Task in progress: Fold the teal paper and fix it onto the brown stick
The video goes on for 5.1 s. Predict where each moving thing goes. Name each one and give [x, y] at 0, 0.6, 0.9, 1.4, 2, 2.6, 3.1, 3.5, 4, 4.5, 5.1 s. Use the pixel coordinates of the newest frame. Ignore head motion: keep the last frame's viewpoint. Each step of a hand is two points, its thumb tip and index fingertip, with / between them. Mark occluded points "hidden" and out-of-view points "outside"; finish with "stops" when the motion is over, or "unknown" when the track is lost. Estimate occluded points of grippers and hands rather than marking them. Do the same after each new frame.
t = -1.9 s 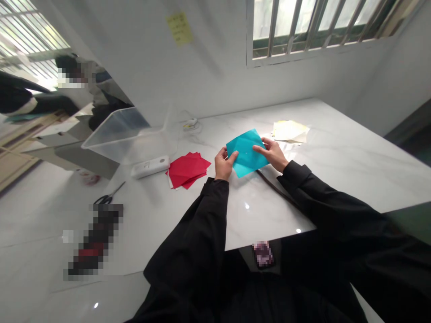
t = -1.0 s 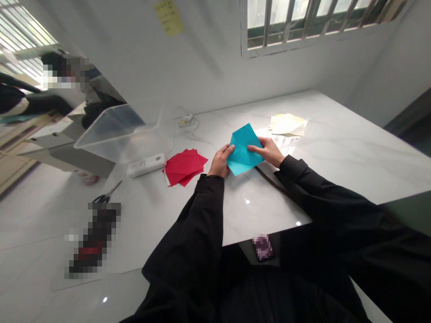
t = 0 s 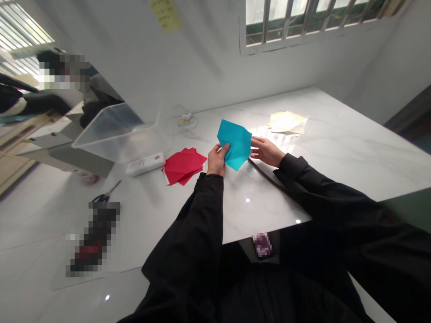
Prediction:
teal paper sheet: [234, 144] [239, 150] [239, 149] [242, 149] [242, 150] [240, 150] [241, 149] [243, 149] [245, 146] [252, 138] [250, 138]
left hand: [231, 143]/[227, 144] [238, 147]/[233, 144] [238, 147]/[233, 144] [240, 149]/[235, 143] [242, 151]/[238, 145] [241, 150]/[237, 146] [232, 140]/[235, 146] [237, 144]/[237, 145] [241, 149]/[237, 146] [242, 153]/[238, 138] [244, 150]/[238, 143]
right hand: [248, 139]/[245, 143] [244, 148]/[242, 149] [243, 150]/[242, 149] [243, 150]/[242, 151] [242, 150]/[243, 151] [246, 142]/[252, 150] [247, 141]/[252, 149] [245, 143]/[253, 150] [244, 146]/[246, 148] [250, 138]/[251, 140] [246, 141]/[248, 143]

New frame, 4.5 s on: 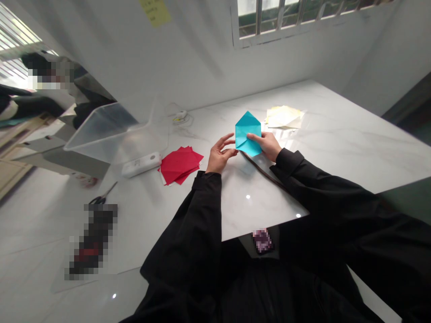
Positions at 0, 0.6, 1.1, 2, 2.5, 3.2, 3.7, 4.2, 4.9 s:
teal paper sheet: [248, 135] [245, 135] [241, 141] [238, 140] [238, 140] [235, 135] stops
left hand: [238, 150]/[234, 135] [239, 147]/[234, 140] [245, 152]/[238, 141] [239, 147]/[236, 144] [238, 146]/[236, 146] [238, 142]/[233, 148] [228, 135]/[229, 150] [230, 136]/[229, 152] [237, 141]/[230, 154]
right hand: [245, 135]/[247, 137] [242, 138]/[244, 140] [239, 145]/[240, 146] [240, 139]/[241, 144] [240, 140]/[247, 146] [237, 149]/[242, 152] [237, 149]/[245, 152] stops

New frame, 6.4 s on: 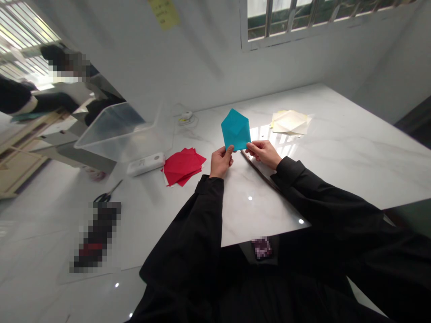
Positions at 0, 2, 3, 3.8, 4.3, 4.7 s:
teal paper sheet: [236, 131] [239, 153] [237, 152] [241, 154] [243, 150] [244, 150]
left hand: [235, 144]/[233, 154] [236, 146]/[230, 146] [237, 149]/[231, 142] [243, 154]/[236, 144] [245, 155]/[237, 145] [242, 150]/[236, 146]
right hand: [245, 143]/[246, 154] [240, 155]/[250, 160] [240, 155]/[246, 159] [242, 152]/[243, 155] stops

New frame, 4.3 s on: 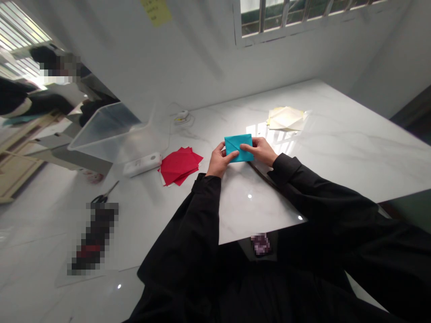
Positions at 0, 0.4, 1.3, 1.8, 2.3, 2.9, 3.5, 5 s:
teal paper sheet: [239, 148] [240, 148] [225, 143] [226, 146] [230, 147] [233, 149] stops
left hand: [241, 153]/[233, 143] [238, 148]/[232, 144] [224, 144]/[221, 142] [226, 145]/[223, 144] [230, 146]/[226, 145] [233, 148]/[231, 146] [234, 148]/[231, 145] [237, 148]/[235, 148]
right hand: [239, 146]/[240, 148] [238, 146]/[247, 150] [267, 123]/[265, 125] [256, 141]/[254, 140] [254, 138]/[256, 139] [251, 132]/[255, 130] [242, 146]/[243, 146] [238, 148]/[241, 148]

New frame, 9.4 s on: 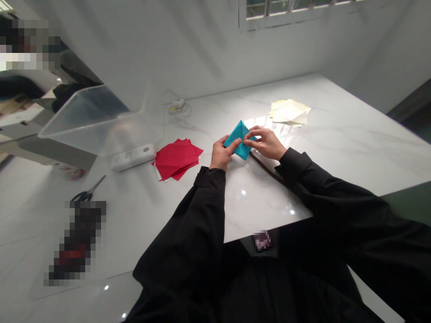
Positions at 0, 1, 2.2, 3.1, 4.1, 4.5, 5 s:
teal paper sheet: [240, 140] [241, 140] [243, 142] [243, 142] [241, 140] [226, 133] [229, 134]
left hand: [243, 139]/[239, 139] [244, 139]/[239, 138] [245, 142]/[239, 140] [244, 142]/[239, 140] [241, 140]/[235, 137] [227, 133]/[223, 131] [229, 134]/[224, 130]
right hand: [243, 142]/[244, 142] [243, 141]/[244, 142] [244, 140]/[243, 132] [244, 140]/[244, 134] [244, 137]/[245, 131] [250, 145]/[248, 144] [255, 140]/[253, 140]

